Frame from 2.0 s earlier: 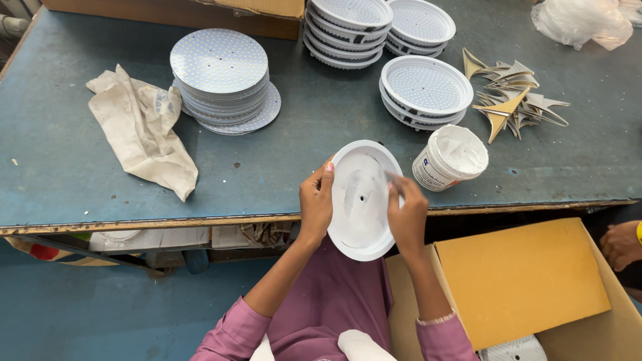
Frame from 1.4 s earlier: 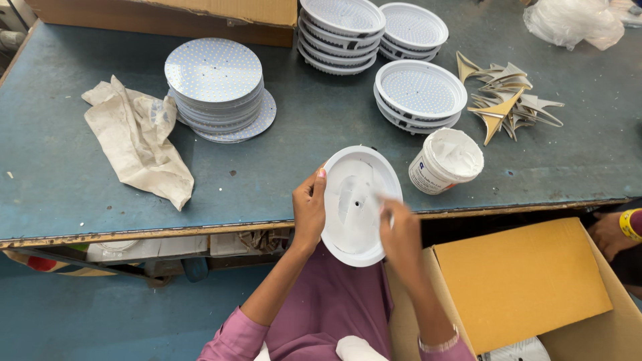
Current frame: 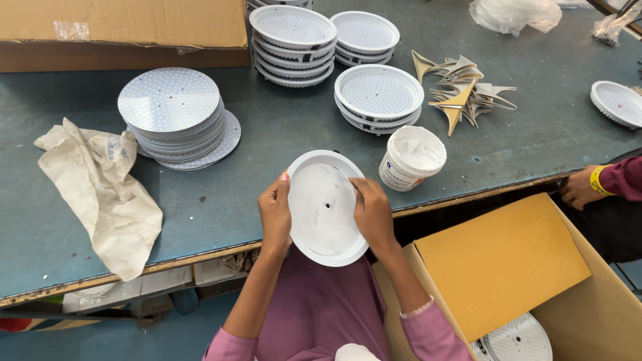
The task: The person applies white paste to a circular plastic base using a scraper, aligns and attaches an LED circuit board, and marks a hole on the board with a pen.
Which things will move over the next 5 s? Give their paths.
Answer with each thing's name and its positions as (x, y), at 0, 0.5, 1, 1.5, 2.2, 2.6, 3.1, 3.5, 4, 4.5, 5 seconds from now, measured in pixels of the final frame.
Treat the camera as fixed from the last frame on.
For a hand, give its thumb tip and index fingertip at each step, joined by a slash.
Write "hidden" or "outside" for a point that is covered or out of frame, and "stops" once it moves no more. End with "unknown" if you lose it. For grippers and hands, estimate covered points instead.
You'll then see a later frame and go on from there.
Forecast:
round white plastic base: (328, 208) (307, 186) (308, 180) (311, 164) stops
flat metal scraper: (353, 187) (344, 197) (359, 174) (363, 167) (375, 167) (380, 170) (387, 174) (408, 166) (404, 174) (409, 176) (399, 175)
round LED circuit board: (169, 99) (169, 99) (169, 99) (169, 99) (169, 99) (176, 91) (140, 56) (303, 189) (315, 212) (321, 217) (323, 221)
left hand: (285, 177)/(296, 173) (254, 164)/(271, 162) (258, 162)/(274, 169) (256, 162)/(250, 151) (220, 112)/(183, 99) (203, 106)/(179, 108) (93, 41)/(102, 73) (250, 171)/(252, 210) (255, 196)/(285, 186) (264, 199)/(299, 189) (263, 202)/(305, 190)
right hand: (359, 192)/(352, 179) (352, 205)/(349, 194) (361, 180)/(363, 175) (362, 176)/(362, 172) (366, 177)/(365, 173) (366, 176)/(364, 173) (368, 177)/(366, 172) (385, 170)/(378, 165) (387, 174)/(380, 164) (393, 175)/(385, 165) (393, 176)/(387, 167)

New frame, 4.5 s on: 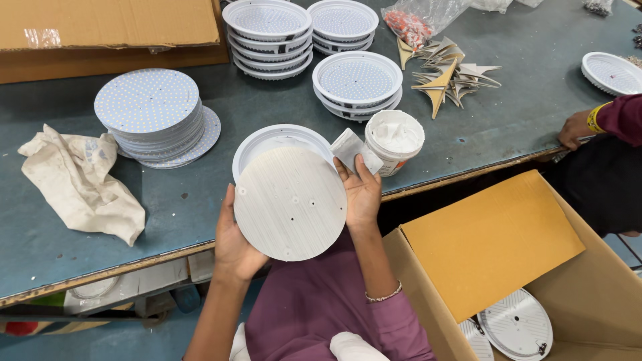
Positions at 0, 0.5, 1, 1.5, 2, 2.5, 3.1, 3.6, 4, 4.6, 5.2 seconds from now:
flat metal scraper: (356, 152) (354, 152) (355, 150) (350, 151) (343, 162) (330, 172) (334, 176) stops
round LED circuit board: (290, 204) (292, 207) (296, 207) (295, 205) (215, 208) (170, 225) (273, 208) (242, 235) (261, 215) (257, 204) (270, 201)
left hand: (229, 189)/(267, 177) (227, 192)/(273, 177) (227, 201)/(283, 183) (225, 202)/(290, 178) (140, 228)/(200, 188) (95, 262)/(151, 214) (290, 268)/(259, 194) (223, 258)/(222, 239) (245, 239)/(240, 221) (252, 231)/(245, 220) (255, 245)/(260, 231)
right hand: (362, 157)/(355, 147) (362, 158)/(357, 149) (365, 158)/(365, 147) (363, 157)/(359, 147) (344, 162)/(341, 162) (333, 166)/(333, 172) (300, 212)/(301, 198) (298, 216)/(289, 207) (316, 240)/(307, 233) (294, 250)/(289, 236) (299, 245)/(297, 224)

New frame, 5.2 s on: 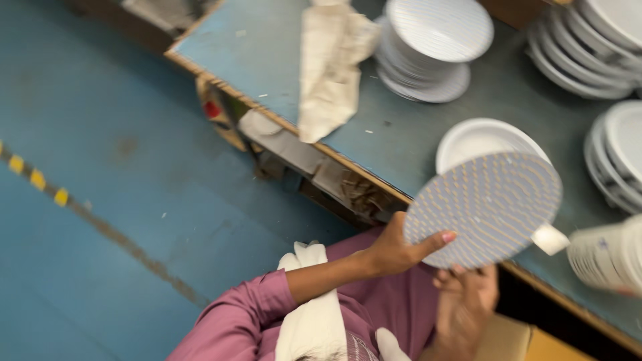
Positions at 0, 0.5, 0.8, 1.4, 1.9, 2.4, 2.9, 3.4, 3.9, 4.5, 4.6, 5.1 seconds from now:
round LED circuit board: (483, 210) (446, 189) (454, 188) (453, 190) (455, 197) (448, 215) (441, 224) (455, 241) (451, 231) (483, 250) (480, 251) (509, 272)
left hand: (447, 235)/(453, 225) (408, 211)/(415, 191) (409, 210)/(414, 180) (402, 211)/(412, 184) (414, 215)/(420, 190) (427, 226)/(431, 206) (417, 237)/(414, 211) (429, 248)/(431, 233) (432, 248)/(428, 217) (459, 263)/(458, 241) (457, 264)/(456, 245) (438, 252)/(458, 247)
right hand: (460, 265)/(471, 246) (470, 249)/(465, 237) (473, 242)/(466, 224) (469, 236)/(463, 218) (469, 240)/(465, 223) (462, 288)/(459, 263) (474, 299)/(459, 282) (471, 317)/(459, 299) (468, 300)/(461, 286) (501, 305)/(497, 284) (493, 303)/(491, 282) (515, 309)/(525, 286)

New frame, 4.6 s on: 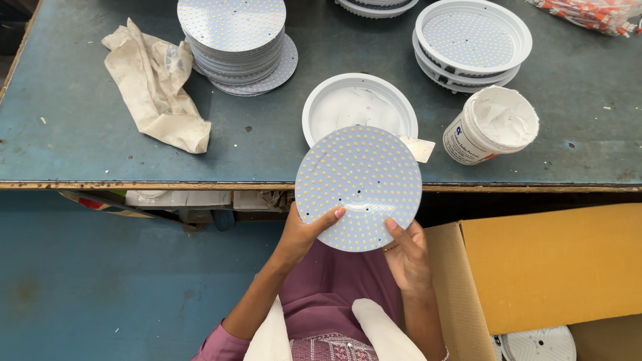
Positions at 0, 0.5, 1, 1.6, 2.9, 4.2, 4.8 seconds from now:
round LED circuit board: (358, 189) (383, 192) (379, 202) (363, 215) (357, 232) (336, 234) (349, 232)
left hand: (341, 213)/(339, 196) (321, 214)/(337, 199) (313, 201)/(329, 190) (328, 196)/(338, 193) (320, 210)/(330, 206) (292, 222)/(299, 214) (310, 214)/(318, 208)
right hand: (390, 222)/(385, 205) (403, 217)/(406, 193) (404, 224)/(402, 199) (393, 228)/(388, 210) (419, 221)/(404, 210) (400, 226)/(385, 220) (418, 233)/(401, 217)

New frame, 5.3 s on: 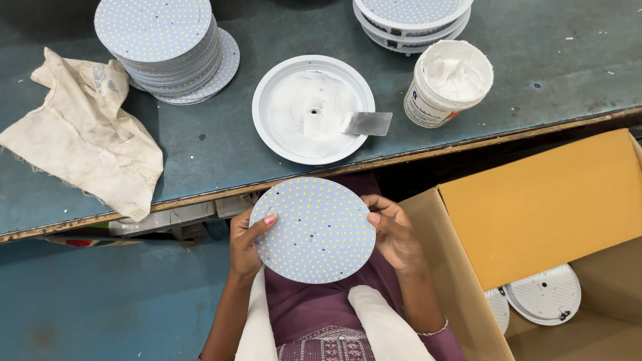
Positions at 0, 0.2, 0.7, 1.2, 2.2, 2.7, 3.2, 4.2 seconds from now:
flat metal scraper: (368, 123) (368, 123) (368, 123) (368, 123) (368, 123) (368, 123) (368, 123) (479, 42)
round LED circuit board: (312, 230) (311, 230) (316, 228) (312, 226) (265, 205) (272, 221) (260, 186) (217, 179)
left hand: (269, 218)/(280, 212) (268, 220)/(280, 212) (287, 226)/(288, 216) (279, 223)/(285, 213) (222, 207)/(285, 203) (190, 213)/(262, 192) (181, 191)/(256, 165) (137, 196)/(205, 156)
right hand: (373, 216)/(363, 206) (372, 212)/(365, 206) (364, 203)/(362, 200) (365, 205)/(357, 196) (309, 250)/(292, 253) (319, 263)/(304, 266) (357, 188)/(363, 159) (483, 41)/(501, 27)

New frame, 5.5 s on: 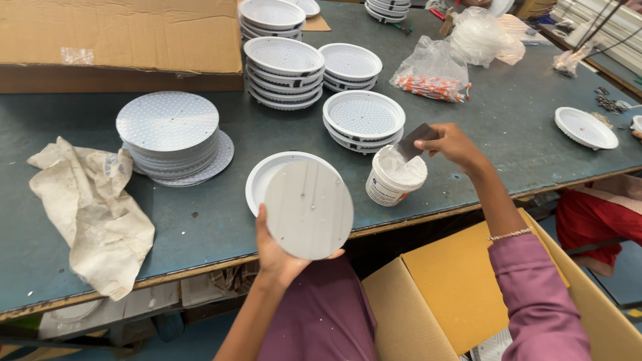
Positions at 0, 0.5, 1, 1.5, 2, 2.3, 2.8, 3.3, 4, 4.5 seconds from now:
flat metal scraper: (414, 141) (330, 174) (300, 220) (305, 232) (405, 157) (403, 164) (416, 141) (330, 192) (316, 197) (332, 195)
round LED circuit board: (308, 210) (322, 201) (314, 200) (318, 206) (306, 206) (305, 207) (321, 214) (326, 216) (325, 220) (335, 227)
left hand: (259, 206)/(304, 190) (279, 198)/(319, 182) (271, 199)/(309, 189) (262, 206)/(314, 193) (260, 209)/(297, 189) (258, 209)/(293, 190) (271, 206)/(315, 192) (282, 207)/(325, 193) (292, 214)/(327, 207) (304, 215)/(341, 209)
right hand: (417, 144)/(416, 142) (338, 184)/(333, 171) (317, 239)/(300, 219) (329, 251)/(308, 230) (413, 157)/(404, 148) (403, 163)/(396, 152) (419, 141)/(416, 137) (336, 202)/(327, 182) (335, 205)/(324, 191) (346, 201)/(335, 189)

